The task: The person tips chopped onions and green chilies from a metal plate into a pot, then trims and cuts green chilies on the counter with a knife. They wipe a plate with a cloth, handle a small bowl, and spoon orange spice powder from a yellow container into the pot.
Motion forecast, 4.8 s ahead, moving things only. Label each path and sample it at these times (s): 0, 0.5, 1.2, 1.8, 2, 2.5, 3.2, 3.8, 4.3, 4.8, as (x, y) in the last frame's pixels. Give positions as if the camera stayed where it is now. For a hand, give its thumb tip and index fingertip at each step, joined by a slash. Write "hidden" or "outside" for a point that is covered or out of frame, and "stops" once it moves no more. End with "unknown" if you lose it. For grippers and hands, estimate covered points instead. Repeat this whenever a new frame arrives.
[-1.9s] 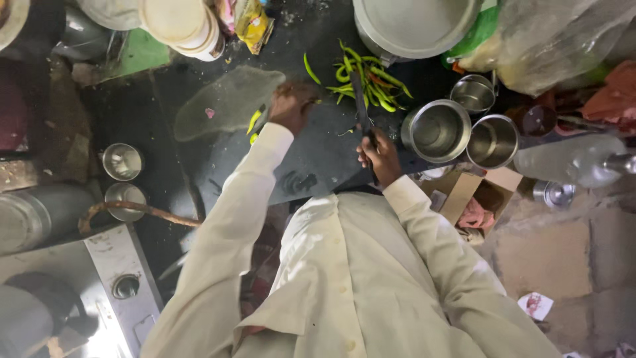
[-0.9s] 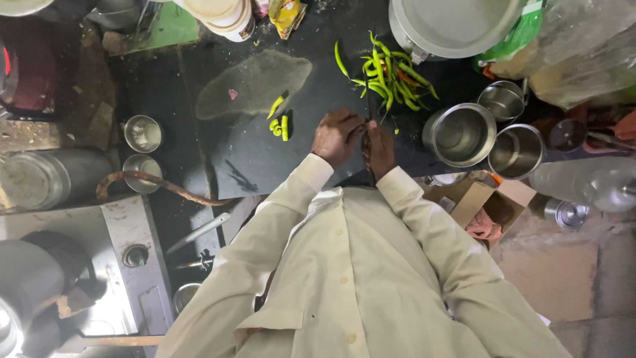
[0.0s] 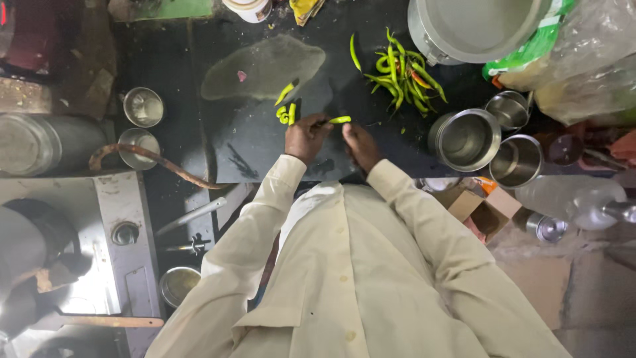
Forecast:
kitchen knife with wooden handle: (347, 129) (306, 122) (334, 110) (361, 88) (384, 109) (366, 105) (412, 130) (356, 97) (298, 92) (306, 114)
green chili: (337, 120) (305, 119) (280, 119) hidden hidden hidden hidden hidden hidden hidden
curved green chili: (354, 53) (354, 53) (354, 53) (354, 96) (353, 112) (356, 112) (353, 103) (295, 115) (271, 127) (310, 116)
short green chili piece: hidden hidden (299, 103) (329, 72) (360, 77) (360, 77) (360, 77) (360, 77) (285, 102) (291, 101)
left hand: (337, 122)/(331, 114) (300, 121)/(299, 115) (281, 115)/(276, 99) (341, 98)/(351, 77) (353, 115)/(355, 101) (359, 114)/(361, 104) (363, 97)/(371, 82) (307, 102)/(304, 87) (271, 124)/(268, 115) (310, 113)/(307, 106)
right hand: (339, 117)/(335, 127) (298, 105)/(302, 133) (315, 88)/(319, 108) (336, 90)/(341, 87) (364, 96)/(358, 102) (366, 92)/(353, 108) (433, 105)/(398, 122) (338, 95)/(345, 72) (284, 97)/(288, 85) (299, 110)/(295, 111)

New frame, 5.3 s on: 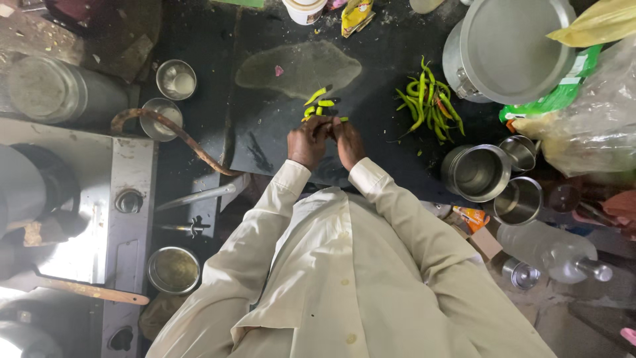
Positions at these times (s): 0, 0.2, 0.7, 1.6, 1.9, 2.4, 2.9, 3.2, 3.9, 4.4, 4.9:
kitchen knife with wooden handle: (335, 123) (331, 119) (401, 103) (425, 130) (420, 133) (416, 139) (421, 149) (406, 141) (330, 115) (332, 116) (427, 112)
curved green chili: (336, 119) (316, 121) hidden hidden hidden hidden hidden hidden hidden hidden hidden
light green chili: hidden hidden hidden (418, 115) (411, 129) (402, 136) (374, 123) (364, 122) (327, 113) (307, 112) hidden
left hand: (330, 118)/(331, 111) (318, 113)/(319, 106) (319, 117)/(319, 97) (419, 111)/(422, 104) (414, 128)/(414, 121) (412, 139)/(412, 132) (382, 116)/(386, 107) (364, 110)/(371, 103) (328, 107)/(322, 104) (305, 101)/(296, 95) (366, 118)/(363, 111)
right hand: (334, 104)/(322, 117) (329, 102)/(324, 124) (381, 94)/(394, 83) (429, 122)/(409, 119) (425, 121)/(410, 122) (419, 129)/(409, 128) (437, 135)/(404, 135) (396, 137)/(391, 138) (329, 97)/(321, 120) (334, 87)/(324, 124) (412, 107)/(430, 96)

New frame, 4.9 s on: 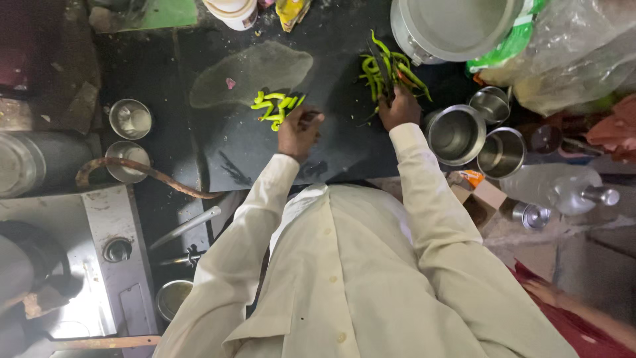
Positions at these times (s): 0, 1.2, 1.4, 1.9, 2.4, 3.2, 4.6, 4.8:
kitchen knife with wooden handle: (388, 87) (328, 106) (321, 105) (310, 108) (319, 121) (352, 126) (280, 116) (273, 117)
long light green chili: hidden (311, 102) (302, 106) (294, 115) (306, 126) (290, 119) (285, 118) (274, 118)
left hand: (327, 110)/(323, 104) (310, 100)/(305, 94) (299, 110)/(294, 103) (295, 117)/(293, 109) (313, 122)/(312, 115) (302, 114)/(300, 106) (280, 118)/(280, 112) (272, 115)/(269, 110)
right hand: (372, 87)/(387, 71) (319, 105)/(315, 107) (313, 103)/(311, 105) (308, 109)/(303, 115) (320, 108)/(312, 124) (363, 101)/(348, 121) (274, 108)/(266, 115) (265, 102)/(262, 121)

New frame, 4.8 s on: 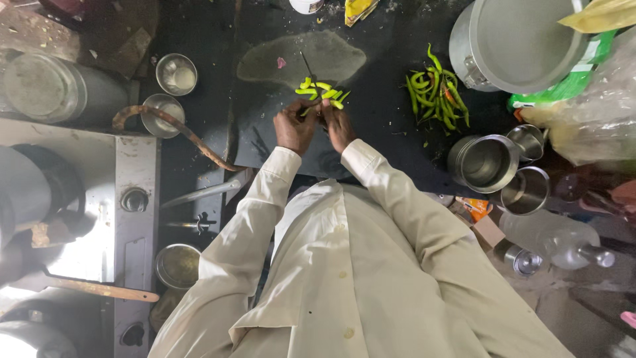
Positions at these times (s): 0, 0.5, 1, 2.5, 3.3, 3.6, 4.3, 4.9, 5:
kitchen knife with wooden handle: (321, 104) (343, 110) (379, 99) (403, 123) (417, 133) (422, 135) (334, 103) (325, 118) (337, 119)
dark green chili: hidden hidden hidden (388, 115) (386, 118) (386, 114) (335, 104) (313, 108) hidden
left hand: (318, 103)/(316, 97) (313, 104)/(307, 80) (323, 114)/(306, 80) (401, 114)/(400, 104) (399, 115)/(399, 107) (394, 106)/(396, 103) (335, 102)/(333, 96) (309, 100)/(312, 88) (310, 103)/(310, 86)
right hand: (319, 88)/(308, 106) (349, 69)/(333, 110) (356, 83)/(367, 71) (420, 110)/(405, 107) (436, 115)/(411, 128) (438, 113)/(413, 116) (338, 89)/(324, 106) (324, 87)/(315, 118) (338, 82)/(322, 113)

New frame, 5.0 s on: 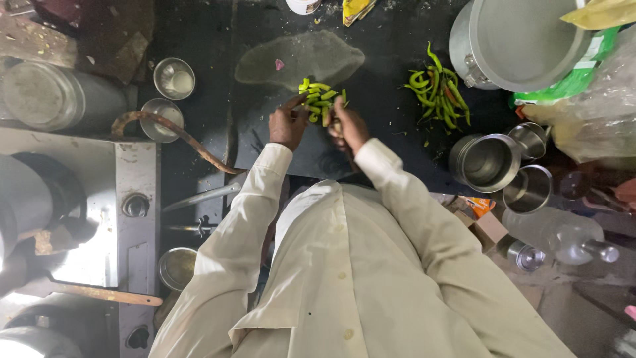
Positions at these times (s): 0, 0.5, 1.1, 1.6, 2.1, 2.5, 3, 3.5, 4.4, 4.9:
kitchen knife with wooden handle: (336, 121) (449, 120) (455, 102) (423, 122) (432, 127) (415, 116) (409, 138) (422, 132) (398, 122) (418, 137)
red-orange chili: (450, 94) (450, 94) (443, 101) (405, 115) (397, 107) (404, 120) (380, 114) (382, 106) (382, 115) (365, 108)
left hand: (308, 105)/(308, 88) (344, 121)/(343, 105) (365, 133)/(367, 118) (408, 122)/(410, 107) (403, 109)/(407, 108) (405, 122)/(405, 118) (393, 112)/(390, 108) (396, 110)/(394, 94) (399, 117)/(392, 112) (381, 107)/(382, 100)
right hand: (336, 84)/(321, 115) (428, 110)/(440, 108) (443, 98)/(456, 88) (402, 126)/(398, 123) (437, 124)/(412, 131) (414, 114)/(405, 120) (418, 119)/(403, 145) (411, 123)/(406, 128) (406, 112)/(385, 127) (438, 108)/(411, 124)

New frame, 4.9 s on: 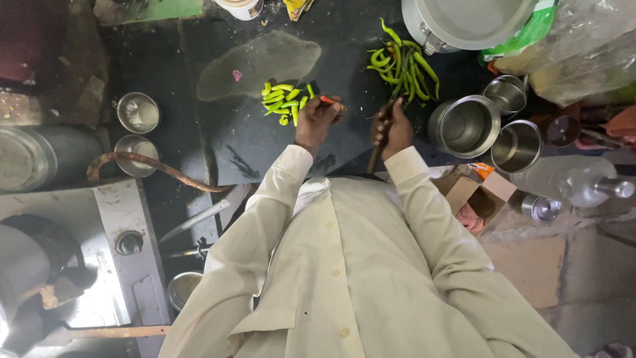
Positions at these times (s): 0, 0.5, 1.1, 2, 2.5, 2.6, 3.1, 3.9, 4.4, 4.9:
kitchen knife with wooden handle: (388, 117) (355, 105) (373, 92) (363, 93) (333, 88) (327, 93) (355, 98) (334, 105) (324, 130) hidden
red-orange chili: (329, 100) (286, 104) (284, 99) (284, 99) (284, 99) (284, 99) (284, 99) (284, 99) (284, 99) hidden
beige cloth rag: hidden hidden (185, 352) (185, 352) (185, 352) (185, 352) (185, 352) outside outside (106, 120)
left hand: (343, 96)/(344, 88) (298, 110)/(283, 97) (295, 117)/(268, 78) (248, 167)/(243, 161) (150, 317)/(116, 347) (156, 315)/(128, 342) (165, 357)/outside (195, 340)/(195, 355) outside (39, 177)/(47, 159)
right hand: (401, 84)/(378, 106) (340, 109)/(342, 93) (367, 98)/(375, 69) (358, 90)/(358, 78) (327, 85)/(325, 75) (323, 88)/(320, 79) (352, 98)/(350, 93) (310, 118)/(309, 113) (268, 232)/(247, 224) (133, 115)/(124, 93)

